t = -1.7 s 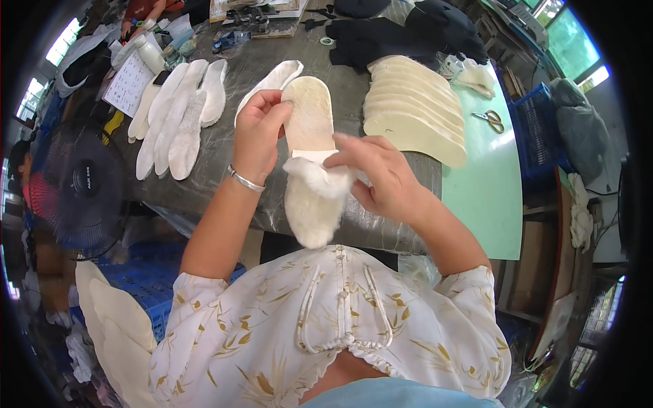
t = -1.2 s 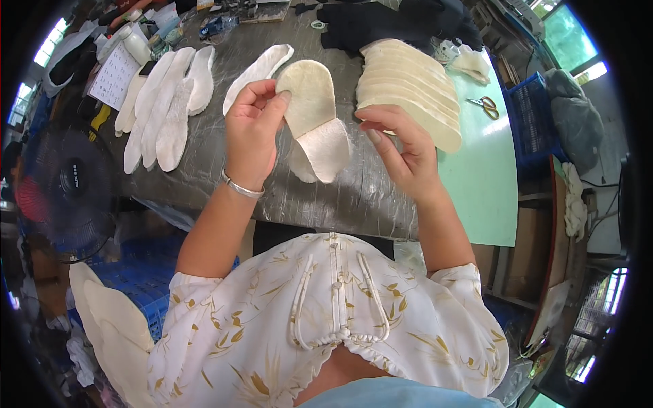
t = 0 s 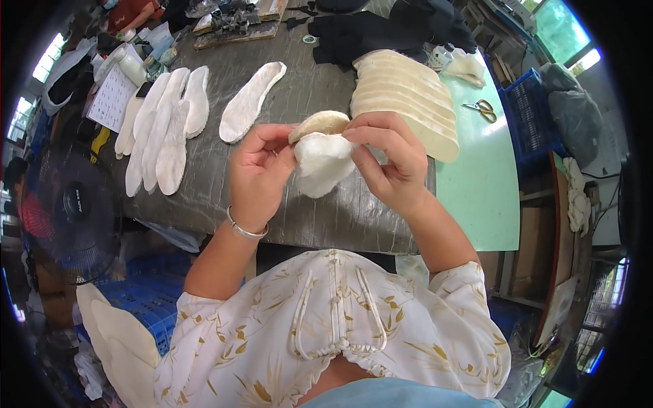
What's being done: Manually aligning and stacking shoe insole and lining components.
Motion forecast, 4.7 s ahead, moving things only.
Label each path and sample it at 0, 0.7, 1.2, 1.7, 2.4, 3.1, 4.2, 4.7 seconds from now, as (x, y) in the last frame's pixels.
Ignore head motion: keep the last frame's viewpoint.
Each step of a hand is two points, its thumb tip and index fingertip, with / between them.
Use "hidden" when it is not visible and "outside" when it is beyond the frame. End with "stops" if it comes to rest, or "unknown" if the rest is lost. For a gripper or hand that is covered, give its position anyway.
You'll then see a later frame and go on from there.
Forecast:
cream insole with white fur lining attached: (323, 153) (327, 159) (329, 160) (332, 174) (339, 183) (324, 188) (321, 190) (329, 201)
left hand: (296, 149)/(294, 131) (301, 162)/(305, 146) (296, 164)/(302, 148) (313, 165)/(326, 150) (335, 191)/(327, 176) (313, 183)/(316, 177) (313, 194)/(321, 181) (322, 208)/(328, 192)
right hand: (352, 145)/(348, 136) (356, 148)/(356, 135) (357, 161)/(355, 132) (358, 161)/(353, 145) (377, 160)/(377, 154) (368, 172)/(366, 151) (368, 184)/(367, 162) (345, 204)/(342, 190)

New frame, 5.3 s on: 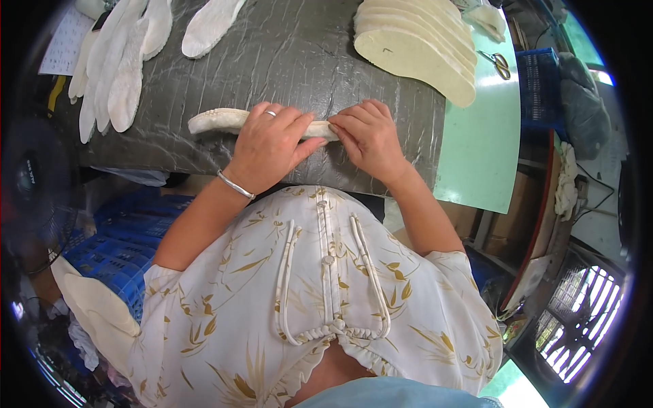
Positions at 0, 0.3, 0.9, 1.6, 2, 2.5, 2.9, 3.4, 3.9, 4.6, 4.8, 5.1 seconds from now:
cream insole with white fur lining attached: (316, 129) (310, 129) (297, 65) (338, 30) (346, 43) (349, 49) (361, 53) (372, 70) (387, 88) (369, 76) (357, 91) (371, 98)
left hand: (315, 145)/(312, 118) (300, 137)/(305, 116) (265, 72)/(268, 61) (317, 19)/outside (320, 29)/(328, 0) (338, 44)/(340, 19) (350, 57)/(355, 34) (361, 60)/(371, 39) (374, 75)/(387, 30) (356, 72)/(363, 56) (363, 77)/(366, 62) (348, 104)/(345, 81)
right hand: (337, 129)/(335, 124) (327, 132)/(328, 117) (415, 89)/(398, 60) (369, 70)/(368, 58) (376, 68)/(378, 57) (370, 76)/(376, 51) (383, 76)/(386, 54) (397, 78)/(398, 60) (412, 80)/(420, 67) (427, 64)/(415, 63) (420, 67)/(406, 59) (436, 82)/(423, 77)

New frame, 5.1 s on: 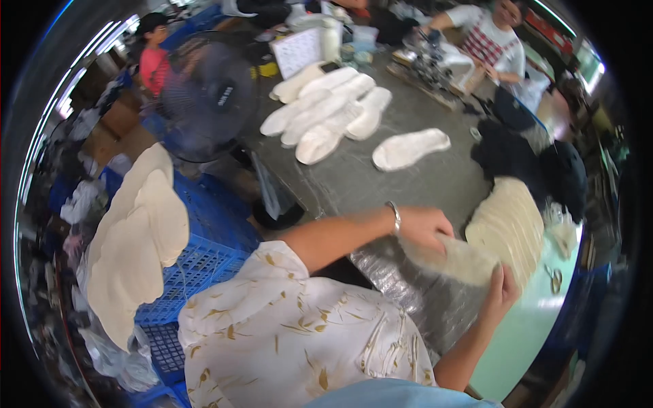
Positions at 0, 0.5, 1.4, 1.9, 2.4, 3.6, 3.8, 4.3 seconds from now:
cream insole with white fur lining attached: (456, 259) (426, 240) (482, 254) (488, 259) stops
white fur lining: (410, 149) (410, 149) (410, 149) (410, 149) (405, 145) (415, 272) stops
left hand: (443, 255)/(448, 242) (440, 230)/(439, 237) (425, 214)/(424, 210) (389, 189)/(390, 172) (372, 168)/(375, 162) (370, 235)/(375, 230) (369, 232)/(372, 228) (372, 208)/(374, 206)
right hand: (497, 263)/(491, 258) (488, 256)/(480, 249) (499, 274)/(507, 265) (478, 260)/(482, 249) (445, 269)/(446, 265) (453, 298)/(453, 295) (452, 308)/(453, 301) (464, 307)/(459, 305)

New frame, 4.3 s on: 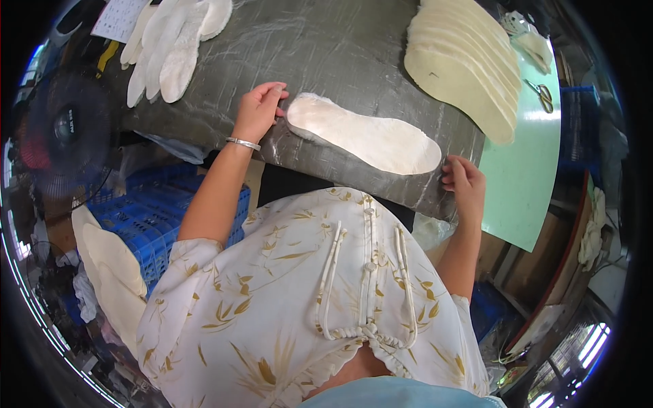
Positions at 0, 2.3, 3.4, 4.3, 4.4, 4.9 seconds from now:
flat cream insole marked L: hidden (155, 99) (383, 137) (361, 147) stops

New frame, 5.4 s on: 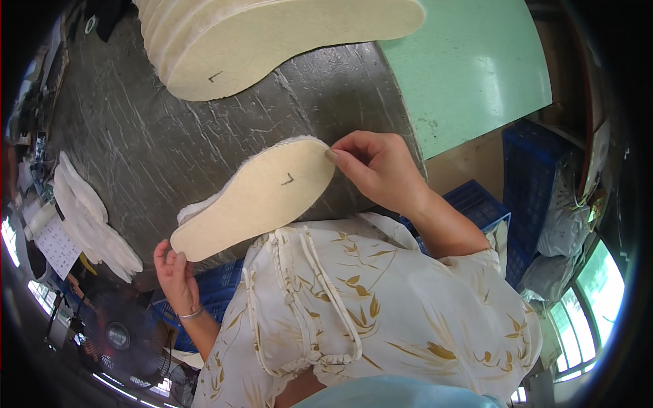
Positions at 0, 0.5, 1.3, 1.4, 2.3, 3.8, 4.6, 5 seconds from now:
white fur lining: (194, 209) (194, 209) (194, 209) (194, 209) (194, 209) (194, 209) (212, 221) (211, 230)
flat cream insole marked L: (256, 199) (259, 197) (256, 203) (257, 201) (260, 200) (233, 203) (197, 212) (195, 221)
left hand: (179, 255)/(165, 240) (180, 250)/(167, 237) (192, 244)/(178, 231) (193, 241)/(180, 229) (200, 236)/(185, 225) (205, 215)/(193, 211) (170, 232)/(170, 215) (162, 232)/(164, 217)
right hand: (335, 155)/(337, 154) (338, 154)/(337, 154) (354, 145)/(353, 146) (355, 144)/(355, 146) (357, 141)/(357, 144) (251, 221)/(213, 201) (211, 225)/(158, 177) (210, 234)/(155, 192)

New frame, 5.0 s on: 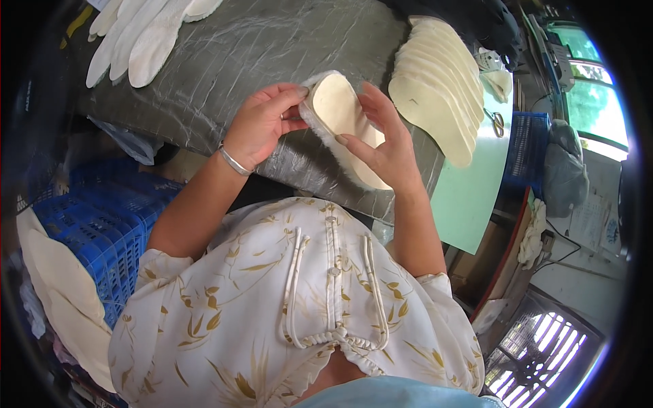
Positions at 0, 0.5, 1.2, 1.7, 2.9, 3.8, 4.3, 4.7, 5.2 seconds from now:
white fur lining: (326, 138) (328, 140) (343, 138) (340, 139) (354, 128) (365, 111) (348, 117) (350, 123) (346, 126)
flat cream insole marked L: (349, 122) (365, 151) (359, 169) (361, 170) (349, 172) (357, 148) (358, 154) (345, 156) (347, 160)
left hand: (297, 91)/(309, 90) (322, 112)/(330, 100) (327, 149)/(353, 133) (333, 131)/(341, 129) (338, 102)/(342, 100) (345, 111)/(355, 115) (337, 134)/(348, 119) (330, 116)/(337, 123) (339, 118)/(342, 125)
right hand: (342, 138)/(369, 87) (363, 127)/(369, 103) (365, 157)/(367, 149) (365, 156)/(368, 149) (365, 195)/(371, 189) (367, 137)/(375, 128) (361, 141)/(368, 133) (361, 150)/(367, 145) (360, 151)/(367, 146)

